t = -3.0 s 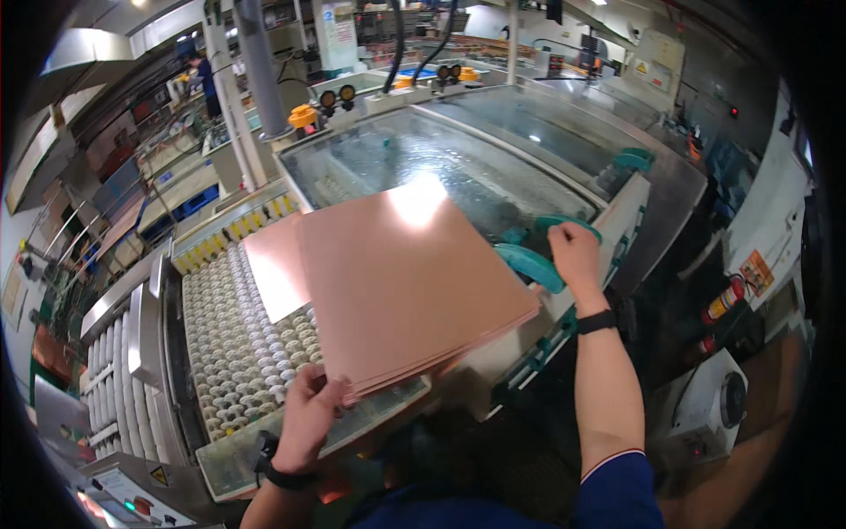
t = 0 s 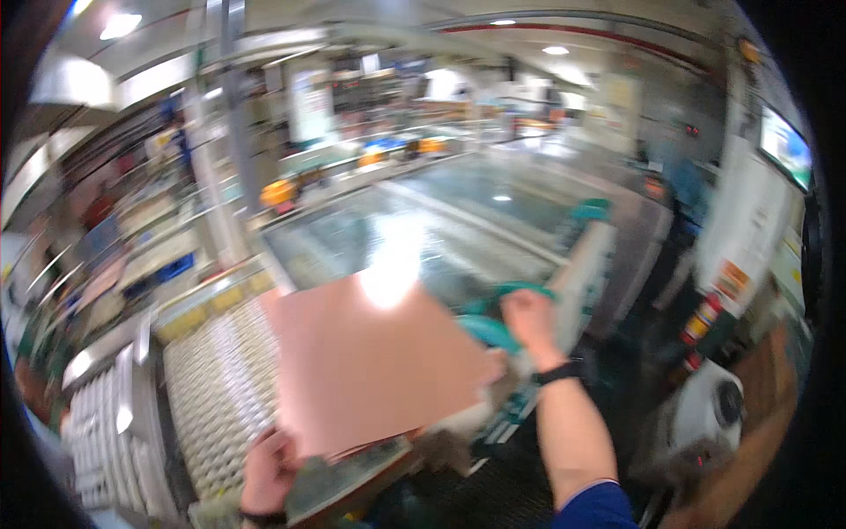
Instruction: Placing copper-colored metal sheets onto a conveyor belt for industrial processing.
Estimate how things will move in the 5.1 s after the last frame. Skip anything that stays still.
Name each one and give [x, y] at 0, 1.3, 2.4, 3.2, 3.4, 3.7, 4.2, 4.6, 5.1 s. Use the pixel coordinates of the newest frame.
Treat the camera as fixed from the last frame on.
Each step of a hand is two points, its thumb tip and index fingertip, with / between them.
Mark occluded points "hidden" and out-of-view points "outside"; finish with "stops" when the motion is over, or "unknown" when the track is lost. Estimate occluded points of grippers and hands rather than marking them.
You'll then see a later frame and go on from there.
copper-colored metal sheet: [375, 362] [235, 397] [230, 397] [253, 386] [258, 382] [262, 379] [268, 378] [267, 369] [267, 369]
left hand: [285, 441]/[285, 439] [230, 456]/[231, 450] [246, 448]/[243, 446] [263, 434]/[258, 435] [268, 431]/[264, 433] [269, 432]/[271, 436] [284, 436]/[273, 437] [291, 427]/[281, 423] [324, 442]/[326, 442]
right hand: [505, 301]/[506, 307] [520, 291]/[528, 303] [522, 290]/[526, 301] [521, 291]/[527, 302] [526, 291]/[531, 302] [521, 292]/[526, 303] [521, 292]/[528, 303] [515, 292]/[521, 302] [511, 293]/[517, 302]

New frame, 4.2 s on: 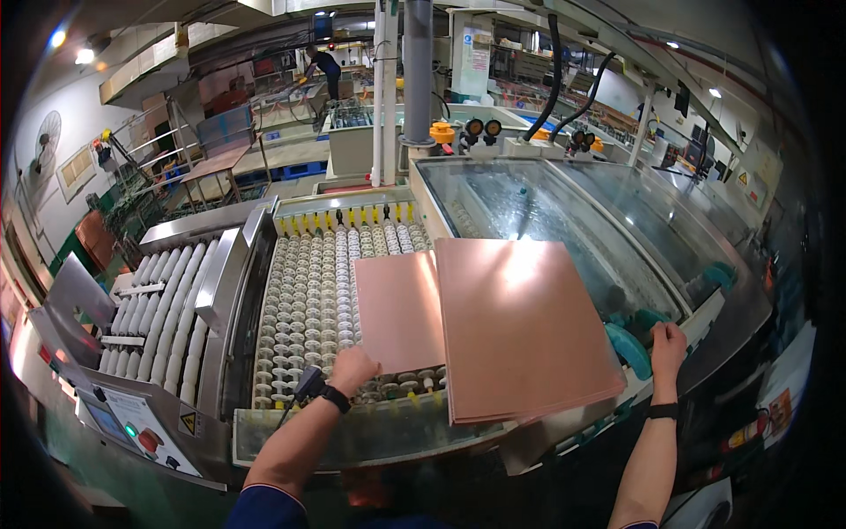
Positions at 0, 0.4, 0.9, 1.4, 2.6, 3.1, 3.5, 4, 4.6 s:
copper-colored metal sheet: [412, 309] [438, 303] [438, 303] [438, 303] hidden hidden hidden hidden hidden
copper-colored metal sheet: [521, 328] [521, 328] [526, 329] [515, 316] [492, 304] [490, 304] [479, 306] [465, 303] [340, 264]
left hand: [378, 367]/[364, 363] [401, 364]/[388, 355] [446, 395]/[444, 396] [391, 353]/[395, 358] [377, 366]/[381, 376] [374, 365]/[381, 372] [375, 373]/[376, 365] [393, 372]/[401, 363] [267, 334]/[274, 331]

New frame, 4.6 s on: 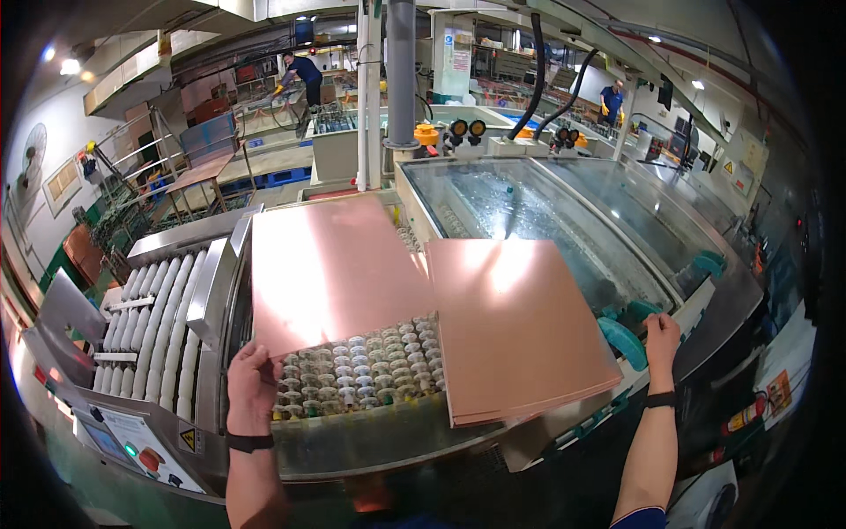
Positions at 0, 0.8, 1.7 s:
copper-colored metal sheet: [336, 271] [350, 291] [374, 282]
left hand: [264, 345]/[271, 341] [304, 345]/[312, 338] [334, 330]/[340, 329]

